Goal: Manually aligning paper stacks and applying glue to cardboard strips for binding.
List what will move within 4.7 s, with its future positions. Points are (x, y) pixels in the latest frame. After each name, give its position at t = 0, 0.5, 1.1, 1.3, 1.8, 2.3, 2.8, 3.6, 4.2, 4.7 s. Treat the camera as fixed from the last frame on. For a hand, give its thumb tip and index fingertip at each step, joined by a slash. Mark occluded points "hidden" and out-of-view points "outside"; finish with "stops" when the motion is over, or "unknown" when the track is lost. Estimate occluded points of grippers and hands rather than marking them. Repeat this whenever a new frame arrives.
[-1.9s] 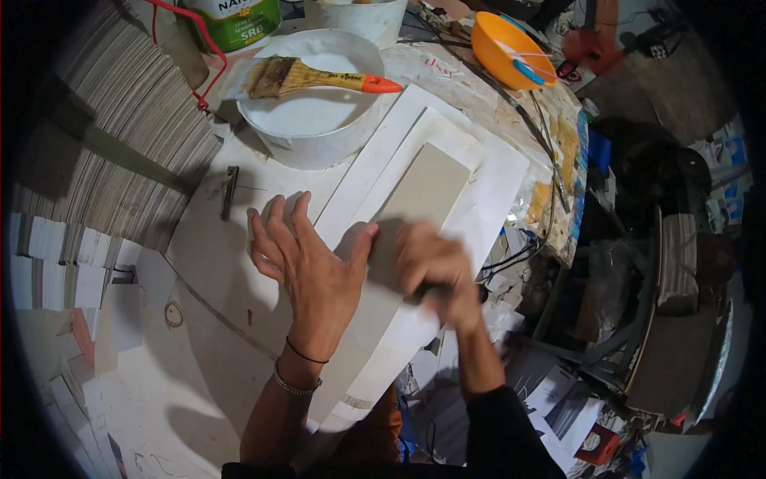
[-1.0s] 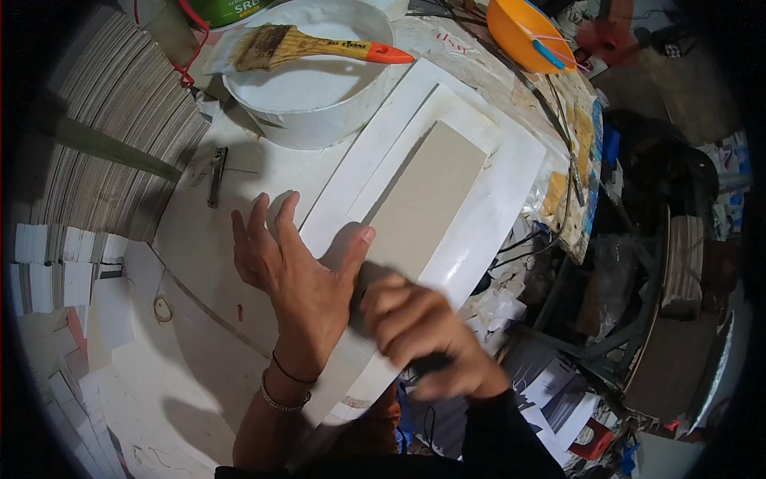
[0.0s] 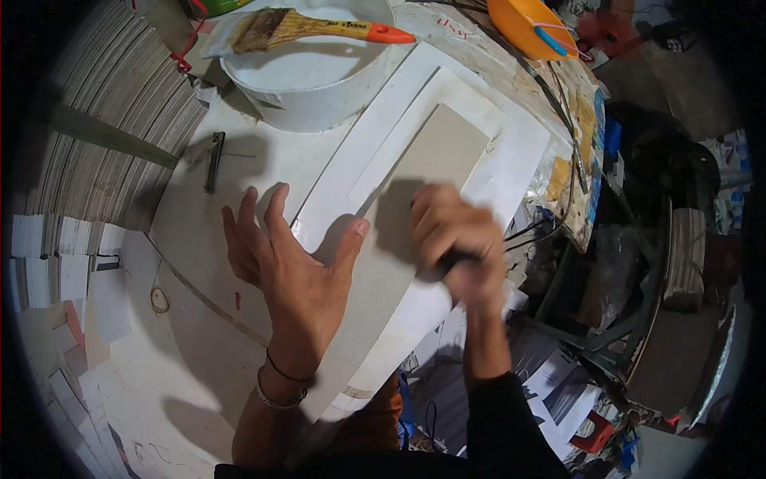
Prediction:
black cylindrical rubbing tool: (452, 257) (413, 375) (426, 345) (377, 443) (374, 446) (412, 379) (427, 335) (402, 362) (362, 441) (358, 465)
stack of grey cardboard strips: (385, 254) (390, 251) (366, 263) (382, 278) (375, 283) (369, 279) (358, 297) (349, 301) (367, 296) (368, 303)
left hand: (359, 235)/(286, 194) (355, 240)/(283, 199) (354, 244)/(276, 204) (355, 249)/(281, 207) (347, 261)/(276, 218) (341, 267)/(272, 225) (345, 271)/(271, 229) (337, 280)/(271, 244) (336, 290)/(270, 256) (334, 291)/(272, 254)
right hand: (440, 307)/(434, 282) (402, 394)/(399, 360) (432, 389)/(409, 357) (373, 456)/(360, 431) (375, 456)/(358, 436) (401, 411)/(393, 379) (405, 395)/(391, 365) (392, 417)/(381, 383) (357, 450)/(358, 426) (362, 466)/(355, 443)

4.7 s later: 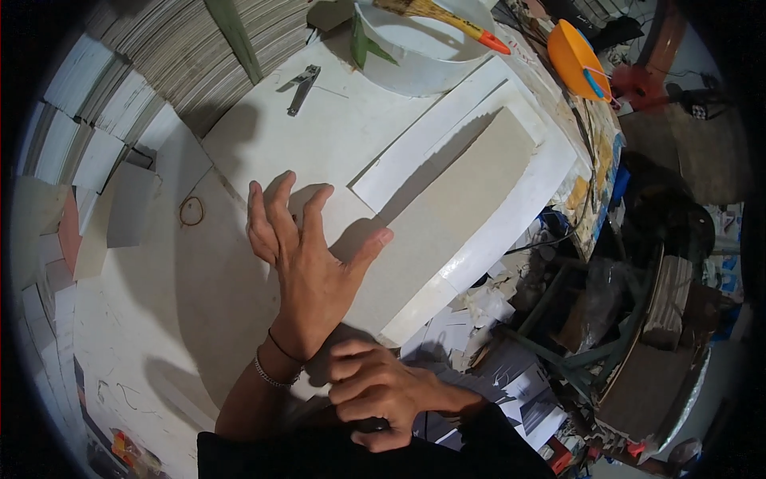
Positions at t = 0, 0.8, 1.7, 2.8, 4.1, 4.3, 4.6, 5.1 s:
black cylindrical rubbing tool: (370, 422) (352, 432) (372, 409) (337, 443) (326, 453) (369, 397) (321, 465) (328, 440)
stack of grey cardboard strips: (409, 254) (397, 267) (393, 271) (392, 280) (371, 294) (370, 286) (376, 296) (366, 284)
left hand: (377, 239)/(329, 190) (375, 249)/(322, 200) (365, 258)/(313, 211) (358, 272)/(311, 227) (343, 280)/(302, 238) (339, 282)/(296, 244) (345, 284)/(301, 244) (328, 274)/(294, 243)
right hand: (374, 423)/(369, 397) (359, 435)/(359, 410) (379, 423)/(373, 400) (347, 441)/(349, 416) (336, 449)/(335, 429) (379, 419)/(371, 387) (322, 466)/(325, 447) (341, 453)/(313, 423)

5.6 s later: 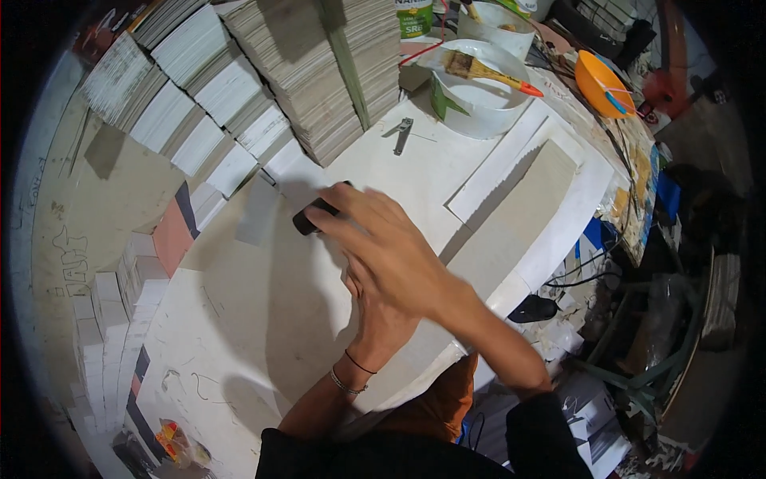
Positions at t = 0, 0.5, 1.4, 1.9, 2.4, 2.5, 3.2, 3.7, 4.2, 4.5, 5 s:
stack of grey cardboard strips: (473, 269) (472, 277) (470, 278) (473, 260) (502, 233) (506, 230) (513, 217) (516, 213) stops
left hand: (422, 285)/(412, 257) (412, 266)/(426, 229) (426, 271)/(447, 246) (447, 272)/(446, 232) (518, 266)/(527, 211) (524, 268)/(530, 209) (524, 278)/(523, 215) stops
right hand: (355, 257)/(332, 221) (437, 375)/(496, 344) (404, 366)/(448, 331) (390, 378)/(395, 360) (396, 399)/(396, 374) (426, 404)/(426, 372) (592, 184)/(583, 158) (565, 177)/(560, 174) (550, 173)/(557, 176) (547, 171)/(554, 174) (554, 170)/(556, 172)

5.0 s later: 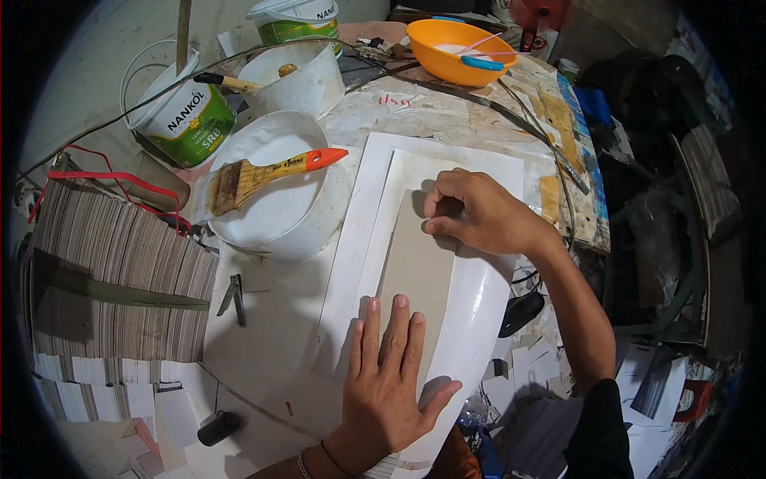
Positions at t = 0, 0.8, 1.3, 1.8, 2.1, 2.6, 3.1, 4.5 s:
right hand: (432, 225)/(438, 222) (435, 247)/(443, 243) (424, 253)/(441, 250) (421, 253)/(439, 247) (425, 241)/(435, 235) (417, 243)/(432, 235) (427, 233)/(432, 231) (429, 251)/(437, 250)

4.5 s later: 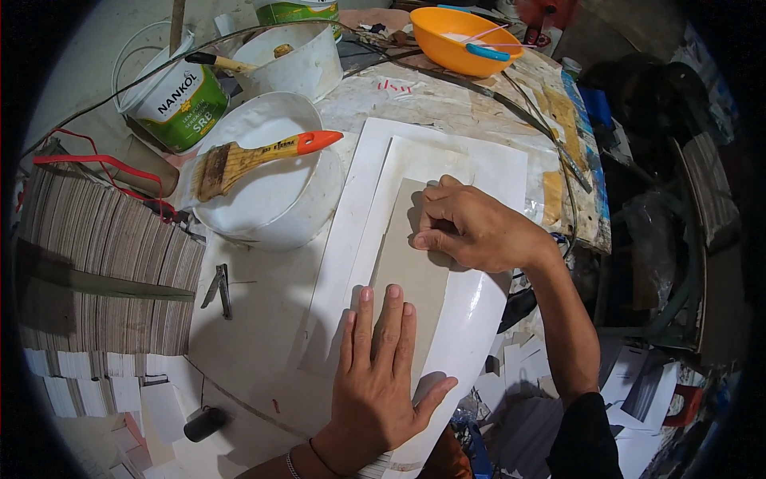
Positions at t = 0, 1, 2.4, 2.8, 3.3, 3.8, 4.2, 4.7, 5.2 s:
right hand: (424, 244)/(432, 244) (412, 276)/(377, 254) (430, 279)/(438, 272) (420, 279)/(431, 272) (415, 277)/(430, 269) (425, 279)/(434, 273) (416, 282)/(429, 274) (418, 279)/(429, 272) (445, 286)/(430, 280)

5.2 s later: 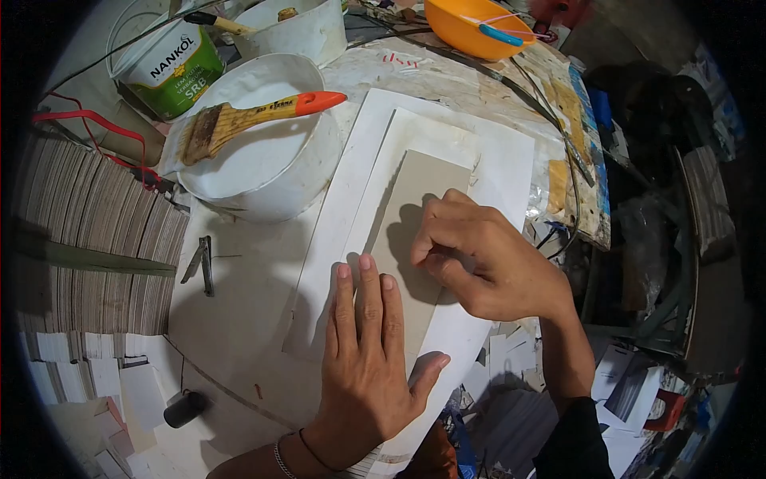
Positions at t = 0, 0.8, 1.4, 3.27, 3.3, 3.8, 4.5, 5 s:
stack of grey cardboard strips: (397, 285) (394, 287) (394, 287) (400, 313) (401, 313) (388, 314) stops
left hand: (439, 359)/(386, 278) (441, 353)/(376, 280) (443, 354)/(378, 277) (424, 425)/(386, 370) (424, 425)/(388, 370) unknown
right hand: (445, 269)/(430, 261) (409, 283)/(426, 272) (417, 275)/(421, 262) (452, 302)/(428, 292) (451, 305)/(428, 295) (409, 327)/(417, 309) (401, 315)/(416, 309) (405, 311)/(419, 298)

